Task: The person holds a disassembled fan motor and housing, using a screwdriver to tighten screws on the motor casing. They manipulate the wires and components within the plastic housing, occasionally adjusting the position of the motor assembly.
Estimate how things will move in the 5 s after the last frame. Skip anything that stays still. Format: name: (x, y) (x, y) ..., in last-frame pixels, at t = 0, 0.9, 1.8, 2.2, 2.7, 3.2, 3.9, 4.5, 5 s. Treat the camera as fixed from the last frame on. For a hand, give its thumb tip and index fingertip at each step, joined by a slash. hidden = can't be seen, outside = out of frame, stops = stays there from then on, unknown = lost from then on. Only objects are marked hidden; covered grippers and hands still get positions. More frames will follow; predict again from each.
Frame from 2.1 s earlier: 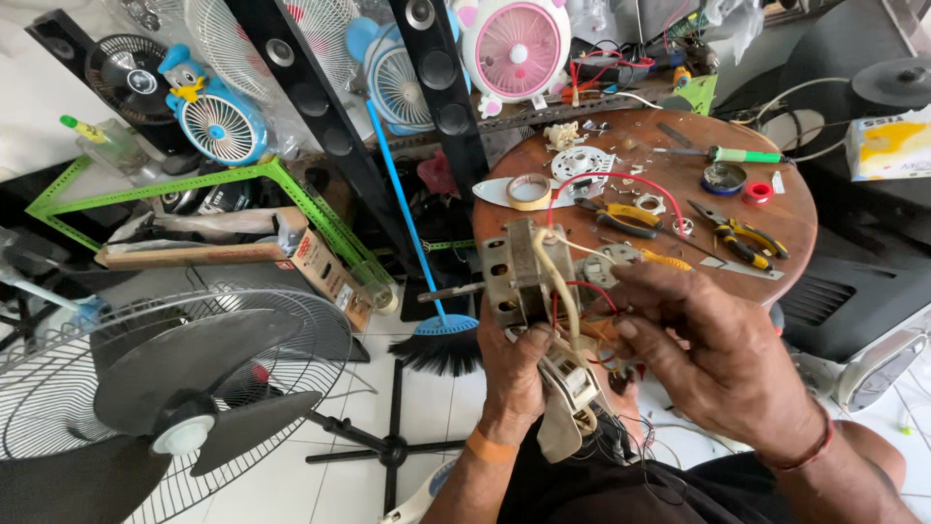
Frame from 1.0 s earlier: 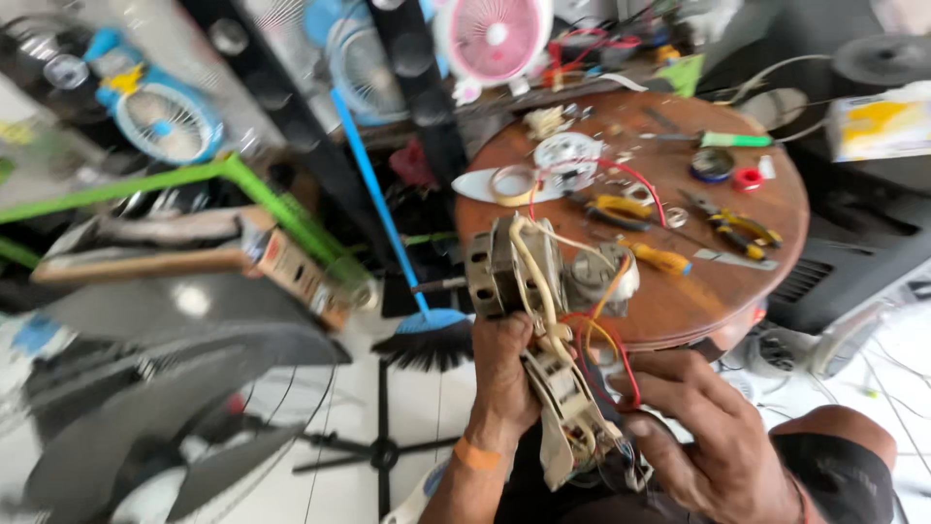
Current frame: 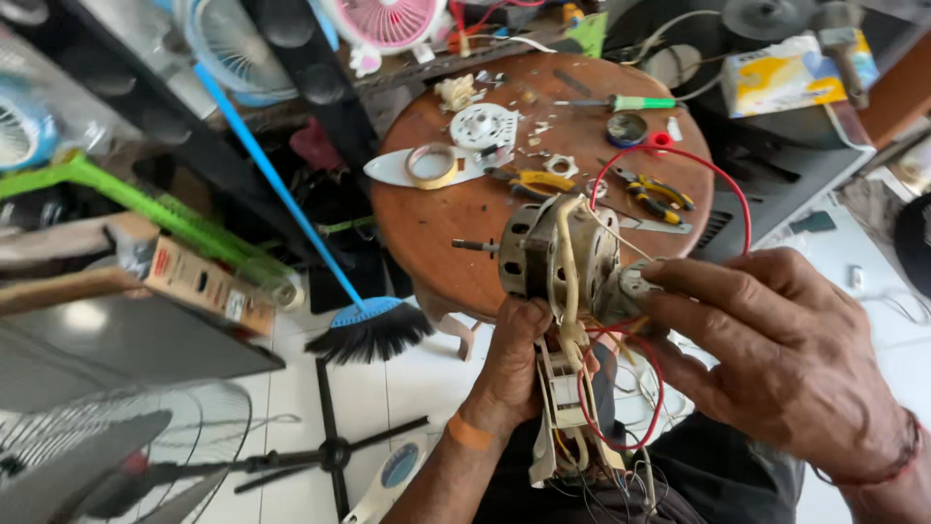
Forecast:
fan motor assembly with wires and white plastic housing: (561, 277) (502, 221) (563, 238) (547, 234) (537, 214) (543, 220) (541, 218) (539, 222) (553, 223)
left hand: (545, 306)/(571, 320) (493, 243)/(529, 245) (554, 229)/(561, 267) (555, 209)/(550, 235) (531, 217)/(517, 191) (541, 218)/(538, 216) (536, 199)/(538, 167) (464, 197)/(465, 187) (559, 205)/(571, 194)
right hand: (630, 342)/(649, 301) (553, 188)/(548, 184) (610, 239)/(607, 234) (574, 224)/(572, 223) (564, 206)/(566, 206) (565, 214)/(564, 209) (582, 209)/(579, 205) (580, 211)/(577, 205) (577, 216)/(574, 214)

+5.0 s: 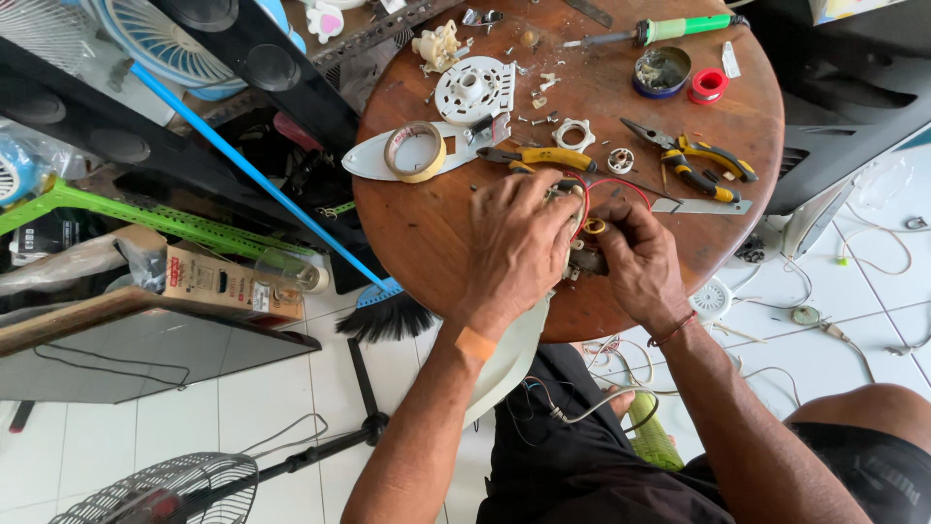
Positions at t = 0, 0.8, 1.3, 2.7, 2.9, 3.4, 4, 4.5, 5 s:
fan motor assembly with wires and white plastic housing: (561, 240) (563, 238) (565, 236) (560, 229) (557, 230) (561, 232) (556, 234) (544, 229) (540, 227)
left hand: (566, 223)/(581, 207) (563, 235)/(573, 220) (556, 244)/(568, 220) (549, 207)/(547, 202) (525, 202)/(523, 198) (532, 207)/(567, 156) (556, 204)/(548, 199) (528, 190)/(533, 183) (515, 190)/(520, 181)
right hand: (595, 223)/(591, 220) (613, 243)/(614, 238) (628, 220)/(622, 224) (597, 223)/(602, 219) (602, 222)/(604, 219) (574, 251)/(580, 215) (587, 220)/(586, 208) (569, 220)/(569, 200) (580, 268)/(585, 238)

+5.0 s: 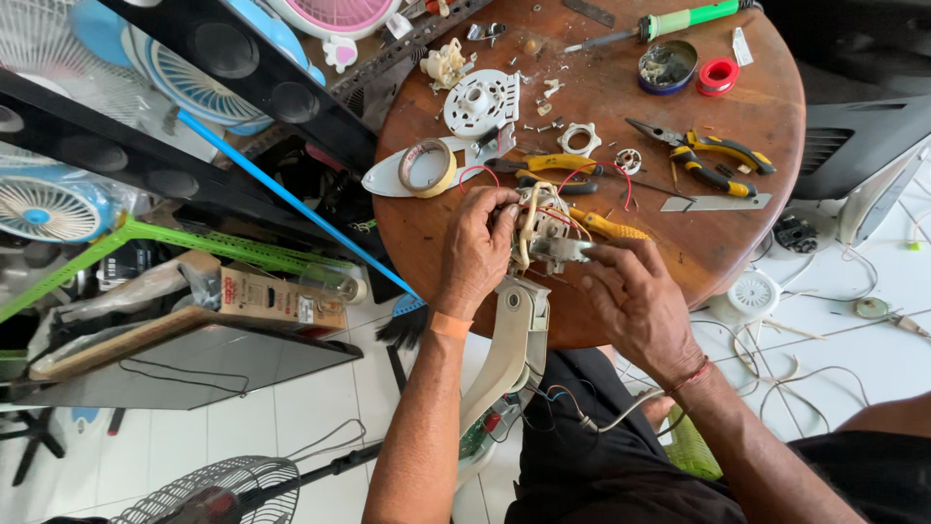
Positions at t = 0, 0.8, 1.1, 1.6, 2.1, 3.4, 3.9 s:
yellow-handled screwdriver: (599, 224) (599, 224) (599, 224) (599, 224) (599, 224) (620, 221) (625, 281)
left hand: (512, 204)/(517, 195) (514, 240)/(510, 200) (535, 254)/(513, 203) (527, 249)/(473, 204) (527, 253)/(524, 247) (521, 251)/(516, 242) (512, 250)/(512, 243)
right hand: (580, 277)/(583, 247) (573, 290)/(582, 256) (571, 288)/(581, 256) (567, 289)/(580, 255) (563, 289)/(579, 233) (640, 248)/(649, 215) (640, 306)/(636, 282)

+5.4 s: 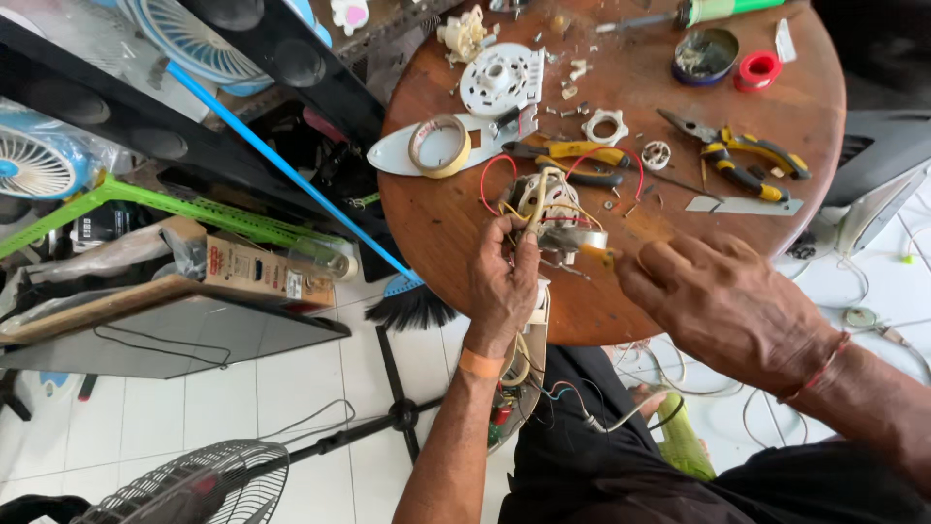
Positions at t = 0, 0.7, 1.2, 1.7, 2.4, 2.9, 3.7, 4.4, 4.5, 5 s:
yellow-handled screwdriver: (605, 256) (629, 253) (635, 258) (628, 254) stops
left hand: (528, 235)/(525, 226) (530, 234)/(523, 226) (533, 236)/(532, 239) (532, 237)/(522, 230) (532, 238)/(520, 197) stops
right hand: (649, 291)/(626, 269) (650, 275)/(673, 246) (629, 290)/(663, 239) (647, 278)/(655, 249) (651, 275)/(649, 241) (655, 261)/(656, 226) (659, 262)/(654, 226) (627, 278)/(660, 218) (653, 261)/(654, 216) (643, 268)/(667, 210)

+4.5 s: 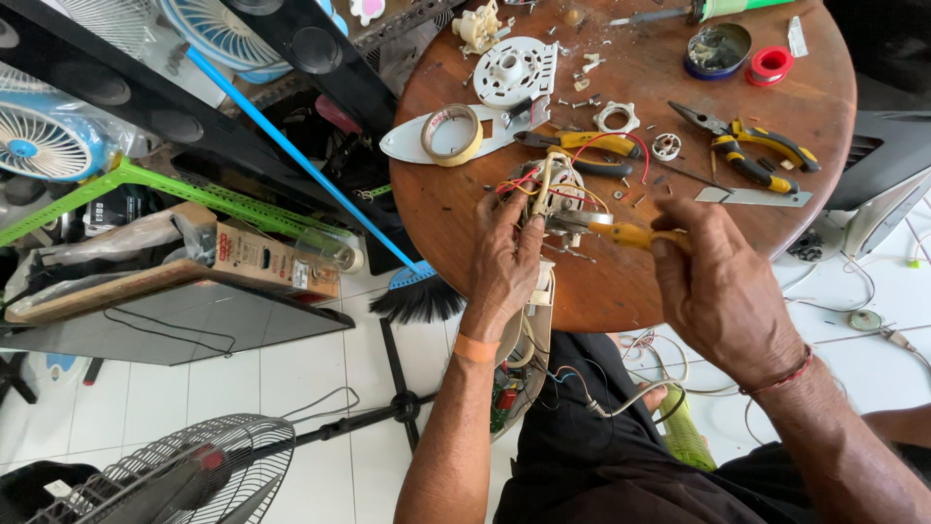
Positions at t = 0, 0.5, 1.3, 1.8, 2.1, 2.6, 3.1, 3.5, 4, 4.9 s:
yellow-handled screwdriver: (633, 234) (636, 234) (634, 239) (639, 237) (655, 238) (673, 253) (673, 267) (671, 276) (671, 281) (683, 260)
left hand: (537, 219)/(529, 184) (537, 220)/(528, 184) (537, 220)/(528, 186) (539, 220)/(530, 190) (547, 230)/(534, 197) (539, 256)/(545, 228) (550, 259)/(558, 241) (544, 266)/(552, 243) (547, 267)/(555, 245) (542, 233)/(532, 208)
right hand: (662, 245)/(664, 201) (653, 252)/(677, 195) (655, 254)/(674, 211) (666, 250)/(684, 212) (693, 248)/(716, 210) (724, 256)/(751, 225) (731, 273)/(758, 239) (730, 285)/(762, 252) (719, 293)/(735, 268) (726, 272)/(738, 262)

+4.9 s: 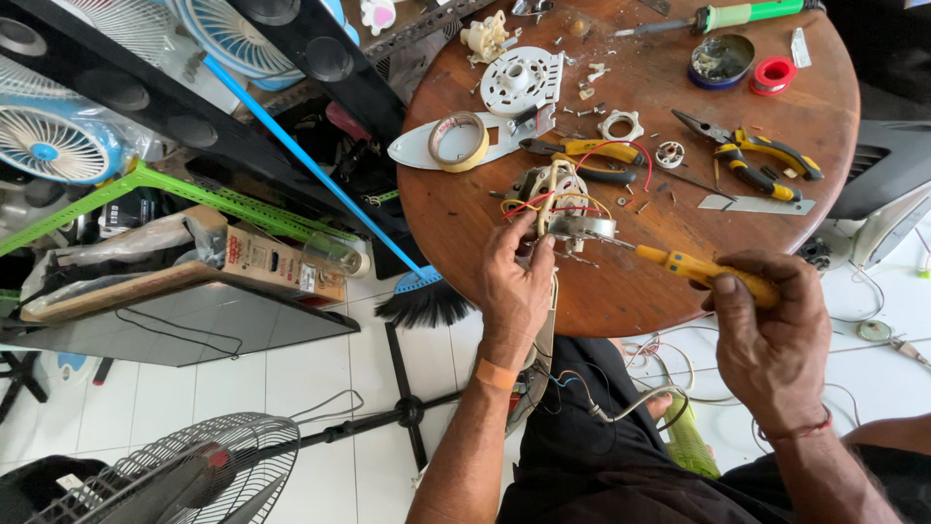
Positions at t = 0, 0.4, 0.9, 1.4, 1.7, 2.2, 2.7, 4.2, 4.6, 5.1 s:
yellow-handled screwdriver: (684, 265) (662, 251) (650, 244) (644, 243) (635, 238) (624, 236) (634, 229) (636, 237) (639, 240) (615, 238)
left hand: (546, 238)/(536, 213) (554, 239)/(554, 218) (554, 239)/(553, 219) (555, 239)/(556, 219) (555, 239)/(552, 217) (557, 241)/(552, 218) (556, 237)/(552, 214) (555, 240)/(550, 221) stops
right hand: (726, 277)/(739, 267) (697, 261)/(711, 243) (676, 258)/(692, 236) (667, 255)/(686, 233) (657, 252)/(672, 228) (640, 250)/(655, 235) (659, 249)/(681, 218) (670, 258)/(664, 229) (661, 268)/(666, 227) (671, 235)/(640, 240)

